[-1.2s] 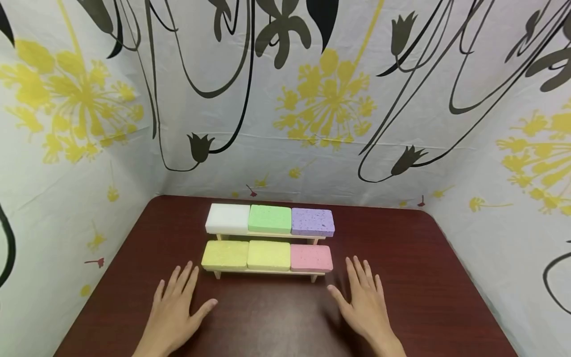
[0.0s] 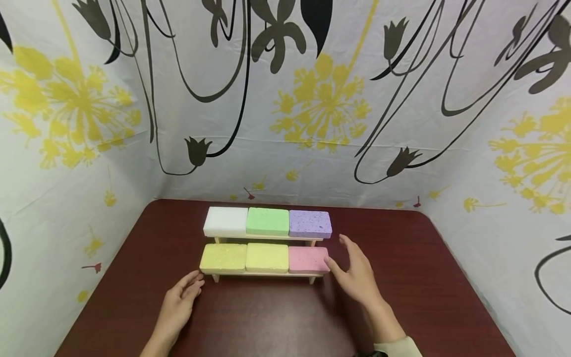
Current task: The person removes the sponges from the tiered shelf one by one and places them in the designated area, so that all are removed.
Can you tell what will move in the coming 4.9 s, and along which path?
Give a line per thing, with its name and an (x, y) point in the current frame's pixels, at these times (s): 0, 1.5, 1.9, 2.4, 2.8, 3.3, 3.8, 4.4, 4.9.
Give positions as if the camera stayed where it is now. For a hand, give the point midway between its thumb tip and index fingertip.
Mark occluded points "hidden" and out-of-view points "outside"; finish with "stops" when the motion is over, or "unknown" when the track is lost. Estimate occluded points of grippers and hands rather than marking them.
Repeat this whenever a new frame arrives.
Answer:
purple sponge: (310, 223) (310, 223) (310, 223) (310, 223) (311, 223) (315, 222) (324, 221) (339, 223) (346, 230)
right hand: (338, 247) (330, 228) (329, 225) (326, 223) (324, 223) (329, 223) (338, 223) (353, 225) (360, 231)

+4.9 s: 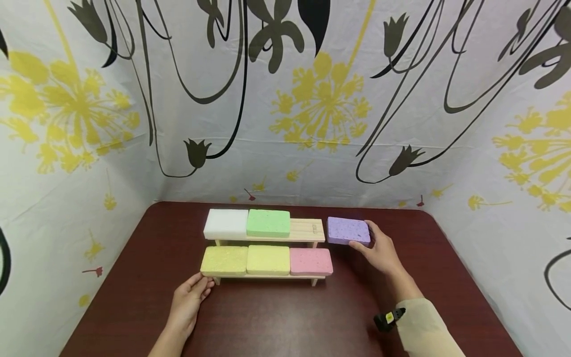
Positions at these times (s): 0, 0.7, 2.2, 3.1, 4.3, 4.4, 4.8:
purple sponge: (348, 231) (345, 241) (341, 243) stops
right hand: (363, 232) (358, 239) (346, 224) (326, 220) (298, 217) (297, 217) (293, 220)

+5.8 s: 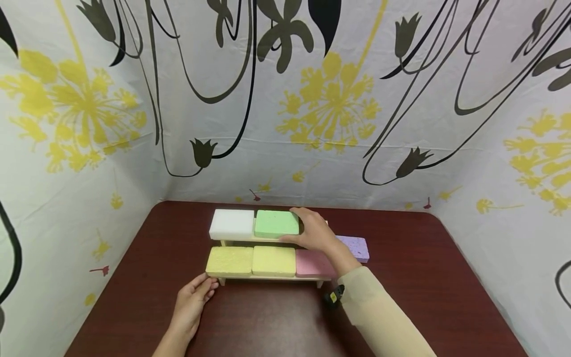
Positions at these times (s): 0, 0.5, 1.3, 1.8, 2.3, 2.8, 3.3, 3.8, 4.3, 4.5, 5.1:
green sponge: (277, 223) (287, 222) (311, 227) (321, 228) (337, 229) (353, 230) (366, 235) (376, 241) (385, 246) (389, 247) (397, 249)
right hand: (289, 224) (299, 223) (324, 229) (332, 231) (348, 231) (364, 233) (376, 237) (386, 242) (394, 246) (398, 247) (403, 248)

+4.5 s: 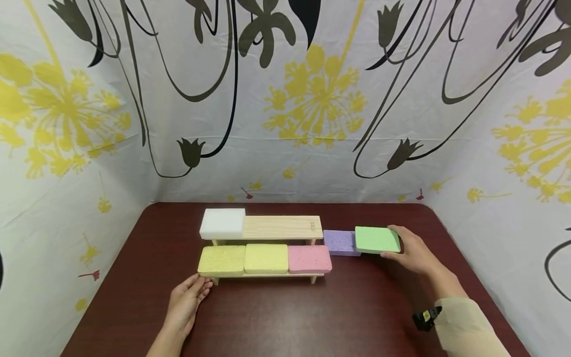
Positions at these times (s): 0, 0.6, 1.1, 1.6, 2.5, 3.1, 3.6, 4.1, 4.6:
right hand: (390, 240) (396, 241) (397, 237) (392, 229) (369, 223) (345, 219) (327, 218) (304, 218) (283, 220)

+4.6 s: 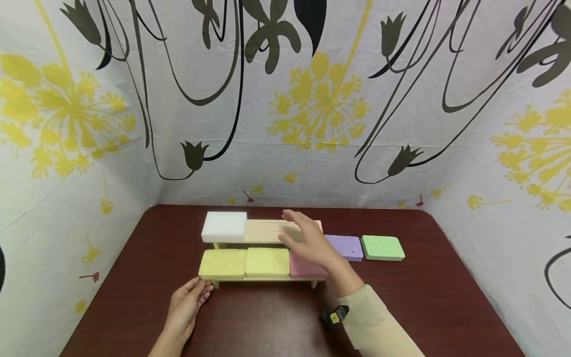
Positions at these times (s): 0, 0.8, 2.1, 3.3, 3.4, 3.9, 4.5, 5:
white sponge: (224, 226) (224, 226) (224, 226) (230, 224) (232, 224) (243, 223) (259, 225) (272, 228)
right hand: (286, 223) (266, 224) unknown

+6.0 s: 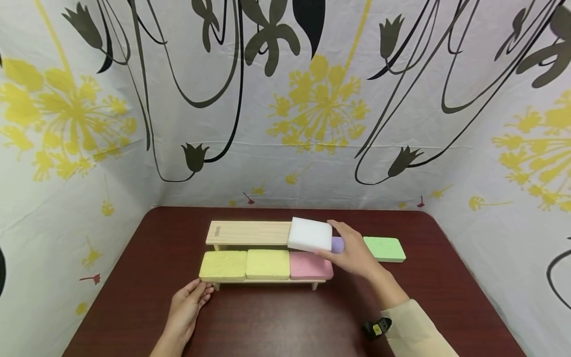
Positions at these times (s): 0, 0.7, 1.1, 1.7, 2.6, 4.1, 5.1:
white sponge: (310, 235) (322, 239) (332, 242) (348, 247) (355, 268) (349, 275) (349, 275)
right hand: (326, 237) (339, 241) (349, 244) (365, 249) (371, 268) (357, 262) (336, 263)

